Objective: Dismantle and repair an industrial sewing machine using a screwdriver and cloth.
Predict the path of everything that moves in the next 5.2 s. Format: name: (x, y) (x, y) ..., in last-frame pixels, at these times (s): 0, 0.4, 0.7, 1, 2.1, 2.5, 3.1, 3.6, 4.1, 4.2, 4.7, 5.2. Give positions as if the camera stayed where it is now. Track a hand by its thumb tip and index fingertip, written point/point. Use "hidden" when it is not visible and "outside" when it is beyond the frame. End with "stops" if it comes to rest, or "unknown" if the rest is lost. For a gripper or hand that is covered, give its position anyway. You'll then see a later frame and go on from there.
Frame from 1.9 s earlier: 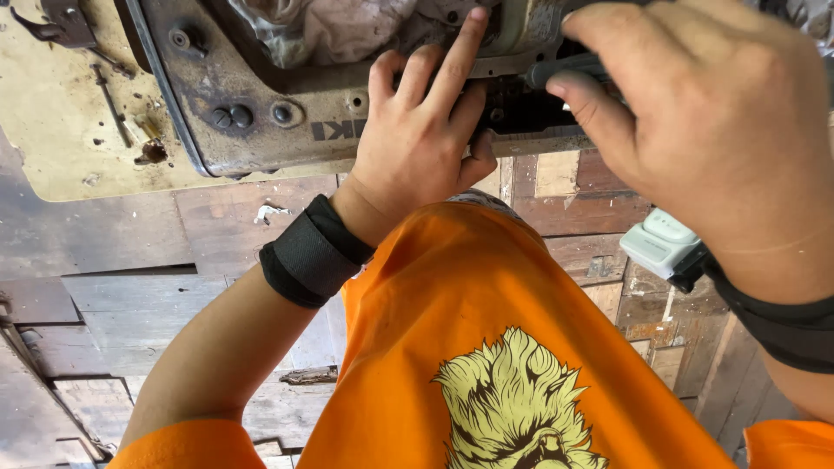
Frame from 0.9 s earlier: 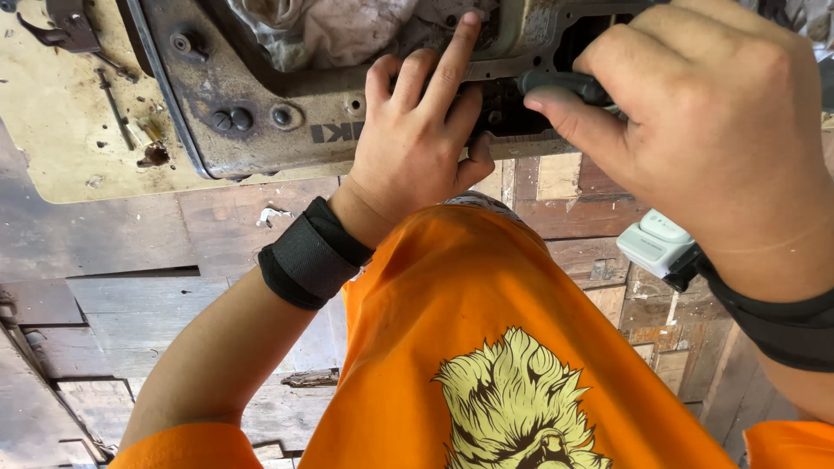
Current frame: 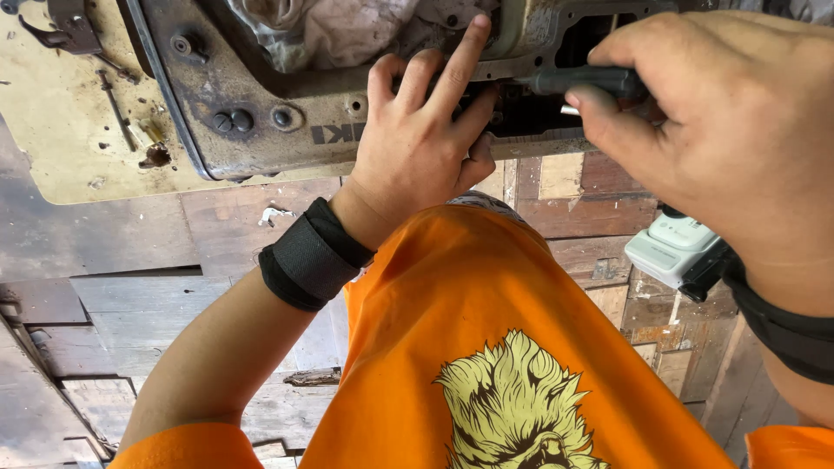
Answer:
black-handled screwdriver: (563, 82) (560, 84) (553, 86) (553, 87) (554, 119) (554, 99) (550, 97) (552, 96) (553, 96) (553, 96) (551, 97) (553, 104)
right hand: (582, 95)/(626, 71) (584, 105)/(602, 76) (583, 109)/(595, 80) (578, 109)/(591, 80) (577, 141)/(582, 113) (581, 127)/(589, 99) (582, 123)/(590, 92) (584, 122)/(591, 95) (585, 121)/(590, 93) (586, 122)/(593, 92) (583, 121)/(590, 95) (587, 136)/(595, 105)

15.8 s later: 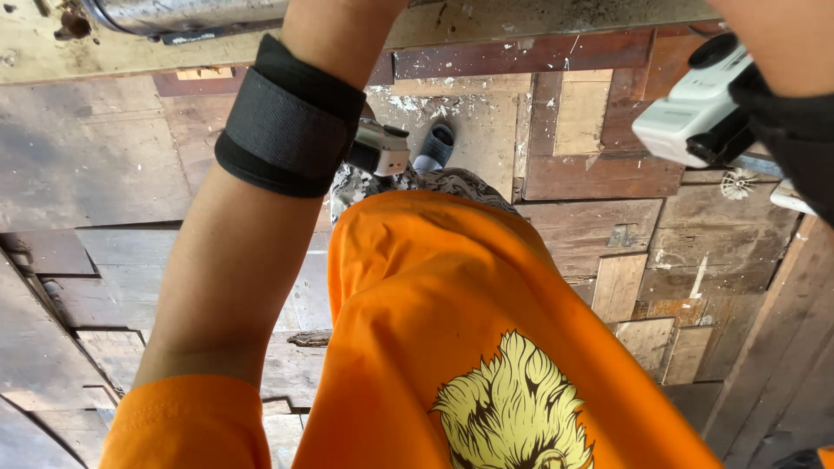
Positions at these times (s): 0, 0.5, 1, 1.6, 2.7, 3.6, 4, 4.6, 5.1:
black-handled screwdriver: hidden hidden (789, 18) (697, 45) (712, 15) (732, 17) (639, 2) outside outside

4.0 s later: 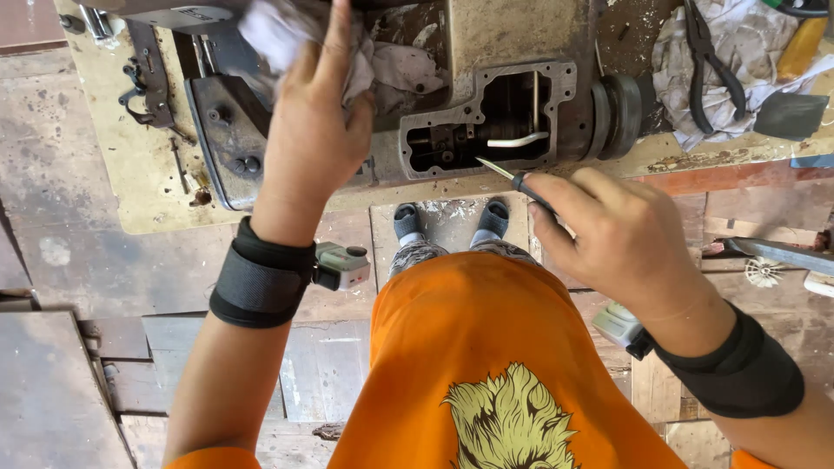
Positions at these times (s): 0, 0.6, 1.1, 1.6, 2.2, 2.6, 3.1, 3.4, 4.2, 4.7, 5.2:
black-handled screwdriver: (525, 185) (459, 166) (458, 142) (459, 136) (458, 133) (453, 132) (451, 129) (450, 130) (457, 138) (462, 137) (450, 136)
stained white cloth: (297, 42) (321, 71) stops
left hand: (352, 90)/(334, 6) (409, 152)/(398, 88) (448, 183)/(438, 90) (436, 165)/(415, 89) (333, 87)/(356, 99) (308, 78)/(341, 108) (345, 92)/(361, 116) (364, 98)/(371, 118) (457, 152)/(449, 115) (458, 144)/(454, 121) (448, 146)/(444, 110)
right hand: (538, 208)/(534, 181) (456, 186)/(472, 167) (454, 151)/(468, 134) (466, 148)/(470, 134) (462, 143)/(466, 127) (460, 142)/(462, 122) (459, 139)/(461, 120) (458, 139)/(460, 121) (443, 153)/(445, 116) (449, 144)/(459, 125) (481, 167)/(448, 122)

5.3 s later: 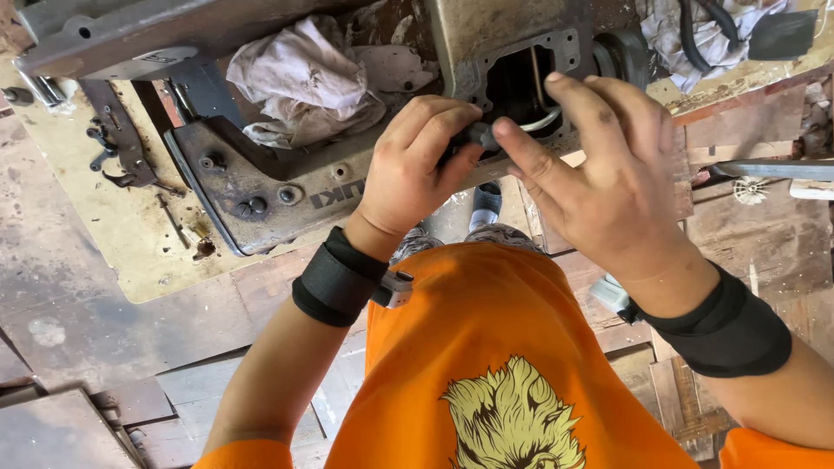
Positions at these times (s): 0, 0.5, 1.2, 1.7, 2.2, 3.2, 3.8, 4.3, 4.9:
black-handled screwdriver: (477, 135) (461, 131) (461, 157) (476, 144) (524, 143) (700, 39) (700, 39) hidden hidden
stained white cloth: (310, 73) (310, 73) (310, 73) (310, 73) (310, 73) (283, 88) (475, 242) (456, 246) (392, 248)
left hand: (476, 148)/(473, 111) (478, 142)/(466, 113) (482, 160)/(474, 123) (482, 157)/(471, 129) (488, 139)/(473, 87) (230, 126)/(205, 105) (455, 271)/(455, 230) (458, 256)/(435, 237) (399, 285)/(368, 250)
right hand: (522, 160)/(490, 125) (568, 120)/(569, 111) (500, 170)/(474, 136) (512, 152)/(503, 141) (542, 152)/(557, 123) (601, 154)/(641, 160) (487, 315)/(472, 304) (450, 315)/(441, 307) (379, 262)/(372, 206)

